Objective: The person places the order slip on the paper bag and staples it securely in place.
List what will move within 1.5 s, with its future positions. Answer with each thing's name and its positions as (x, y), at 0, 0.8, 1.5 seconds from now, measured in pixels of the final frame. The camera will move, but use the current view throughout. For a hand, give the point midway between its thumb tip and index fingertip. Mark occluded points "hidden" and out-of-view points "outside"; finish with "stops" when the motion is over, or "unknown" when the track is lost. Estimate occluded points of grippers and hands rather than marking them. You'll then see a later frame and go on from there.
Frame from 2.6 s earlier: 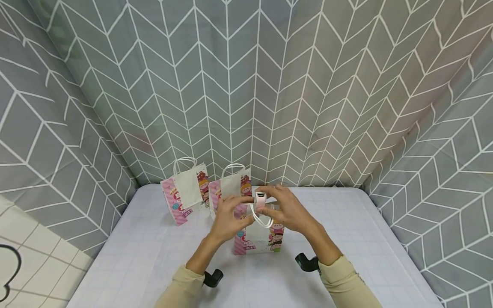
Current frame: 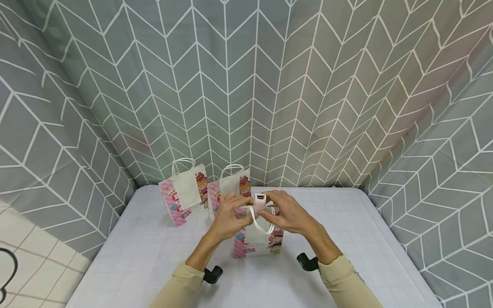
small pink and white stapler: (260, 202) (269, 194) (292, 191)
right hand: (258, 209) (266, 199) (290, 195)

